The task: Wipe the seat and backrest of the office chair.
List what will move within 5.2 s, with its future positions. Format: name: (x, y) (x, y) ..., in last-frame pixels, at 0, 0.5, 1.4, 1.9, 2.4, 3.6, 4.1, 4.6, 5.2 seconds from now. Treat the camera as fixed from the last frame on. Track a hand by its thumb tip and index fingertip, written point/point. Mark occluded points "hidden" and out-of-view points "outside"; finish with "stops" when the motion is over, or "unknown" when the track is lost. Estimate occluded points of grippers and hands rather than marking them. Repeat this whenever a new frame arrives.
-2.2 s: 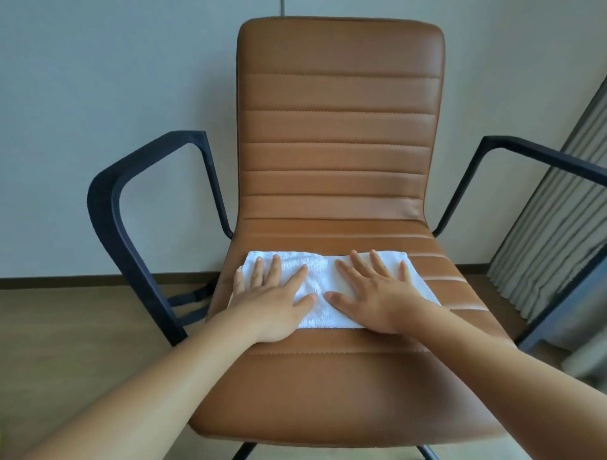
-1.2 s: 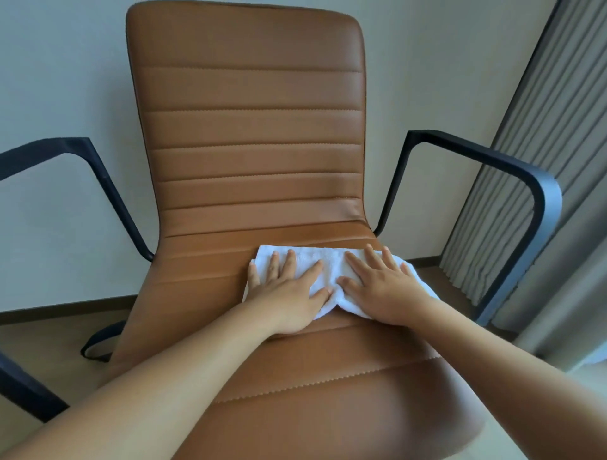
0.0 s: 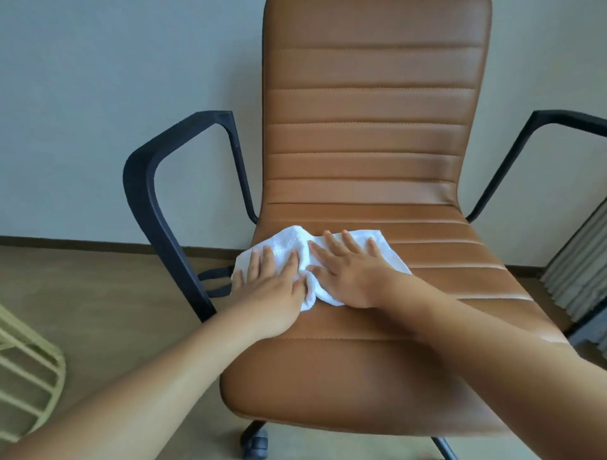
white towel: (313, 266) (385, 373) (366, 277) (359, 228) (359, 219) (365, 127) (380, 22) (419, 54) (328, 73)
left hand: (295, 273)/(296, 247) (359, 420)/(354, 354) (349, 284)/(348, 253) (343, 230)/(339, 210) (342, 223)/(332, 203) (352, 129)/(336, 95) (369, 18)/outside (416, 54)/(414, 8) (312, 77)/(291, 42)
right hand: (314, 267)/(311, 240) (401, 415)/(400, 347) (389, 286)/(372, 251) (370, 222)/(372, 215) (371, 222)/(379, 206) (372, 139)/(390, 102) (391, 21)/outside (432, 60)/(466, 24) (332, 78)/(349, 36)

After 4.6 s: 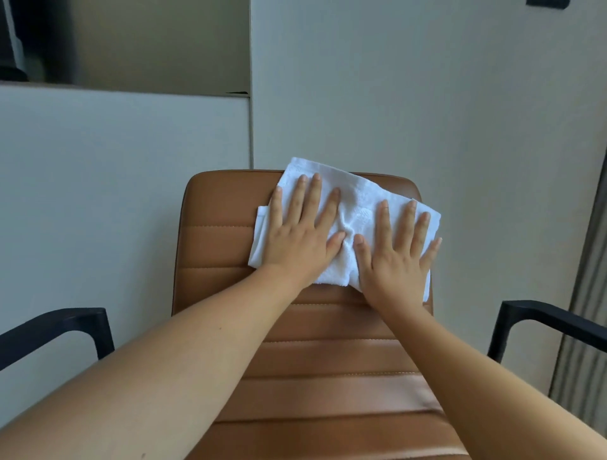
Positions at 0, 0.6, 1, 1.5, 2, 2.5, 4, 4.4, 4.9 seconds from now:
white towel: (345, 230) (245, 248) (285, 287) (333, 295) (325, 338) (323, 382) outside outside outside
left hand: (342, 230)/(332, 190) (225, 252)/(199, 216) (268, 293)/(251, 254) (313, 298)/(297, 262) (310, 346)/(290, 307) (305, 396)/(290, 349) outside outside outside/(366, 430)
right hand: (360, 237)/(385, 205) (250, 253)/(268, 211) (296, 295)/(310, 253) (345, 304)/(369, 265) (332, 347)/(359, 308) (330, 403)/(355, 355) unknown

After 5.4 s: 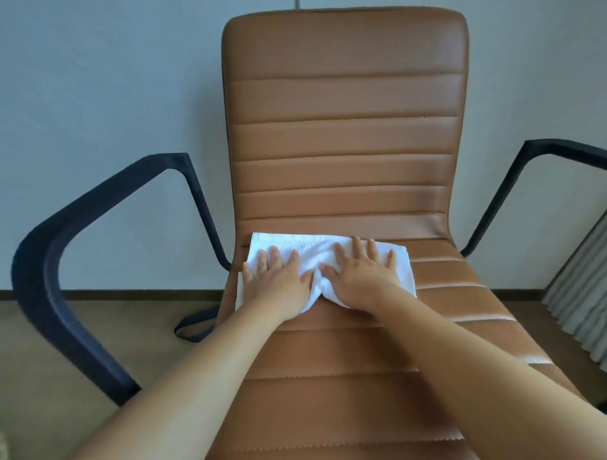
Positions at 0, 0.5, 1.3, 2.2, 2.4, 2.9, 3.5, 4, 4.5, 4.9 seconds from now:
white towel: (322, 269) (287, 342) (469, 427) (392, 276) (386, 263) (380, 253) (348, 269) (320, 293) (298, 324) (296, 293)
left hand: (312, 269)/(293, 250) (273, 346)/(262, 310) (466, 430)/(448, 364) (382, 275)/(384, 255) (377, 260)/(380, 244) (365, 251)/(369, 236) (333, 266)/(318, 245) (305, 290)/(294, 272) (271, 337)/(257, 311) (278, 298)/(262, 265)
right hand: (323, 265)/(337, 241) (280, 334)/(289, 296) (496, 432)/(476, 376) (398, 268)/(400, 246) (389, 256)/(395, 238) (386, 252)/(393, 238) (355, 261)/(368, 241) (323, 293)/(342, 273) (320, 332)/(329, 308) (320, 298)/(326, 274)

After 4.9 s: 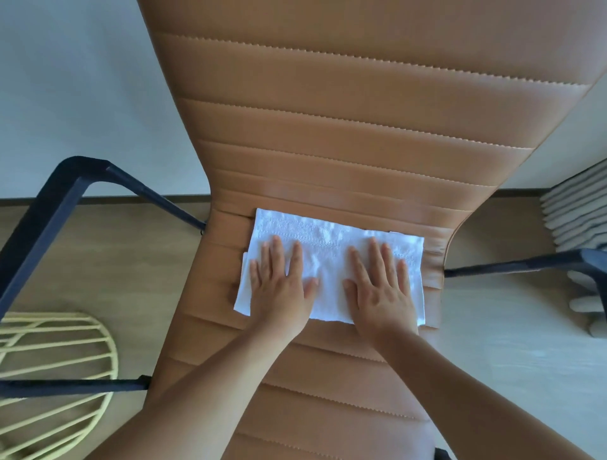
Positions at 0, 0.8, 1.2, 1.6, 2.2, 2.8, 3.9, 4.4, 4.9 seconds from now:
white towel: (330, 270) (333, 246) (335, 233) (345, 196) (398, 44) outside (246, 90) (282, 58) outside
left hand: (313, 274)/(294, 238) (279, 226)/(283, 226) (279, 206)/(290, 212) (285, 174)/(296, 168) (290, 25)/(295, 11) outside (223, 138)/(237, 134) (258, 87)/(272, 75) outside
right hand: (353, 279)/(356, 246) (385, 246)/(366, 248) (387, 230)/(372, 228) (400, 213)/(390, 190) (491, 21)/(468, 20) outside (226, 105)/(217, 81) (257, 69)/(257, 59) outside

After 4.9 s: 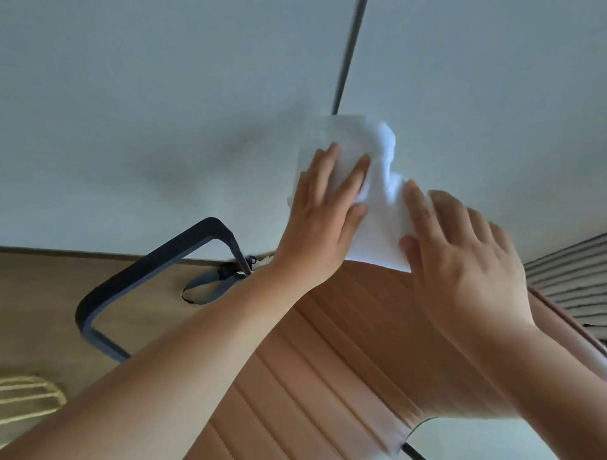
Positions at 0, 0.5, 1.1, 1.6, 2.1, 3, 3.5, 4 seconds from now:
white towel: (377, 207) (505, 308) outside (540, 437) (533, 440) outside (541, 422) (489, 381)
brown leather office chair: (365, 351) (365, 351) (365, 351) (365, 351) (370, 349) (398, 439) outside (376, 426)
left hand: (358, 202)/(358, 161) (533, 277)/(493, 263) outside outside outside outside outside/(542, 442) outside/(543, 389)
right hand: (418, 238)/(421, 188) (561, 358)/(569, 322) outside outside/(510, 448) outside/(524, 459) outside (579, 458)/outside (465, 365)/(447, 396)

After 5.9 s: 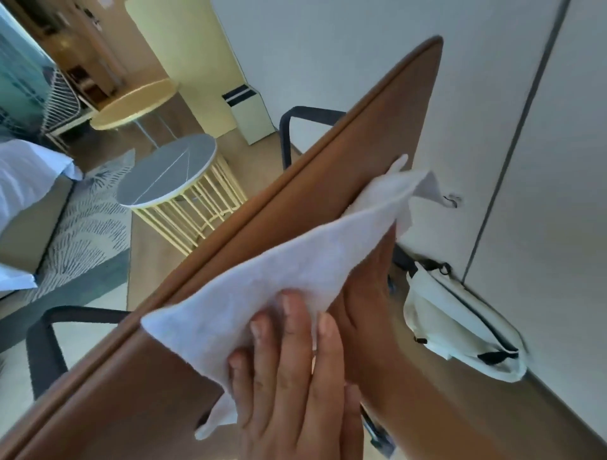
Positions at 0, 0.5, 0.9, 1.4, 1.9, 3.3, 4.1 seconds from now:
white towel: hidden hidden hidden (307, 299) (258, 330) (177, 302) (210, 322)

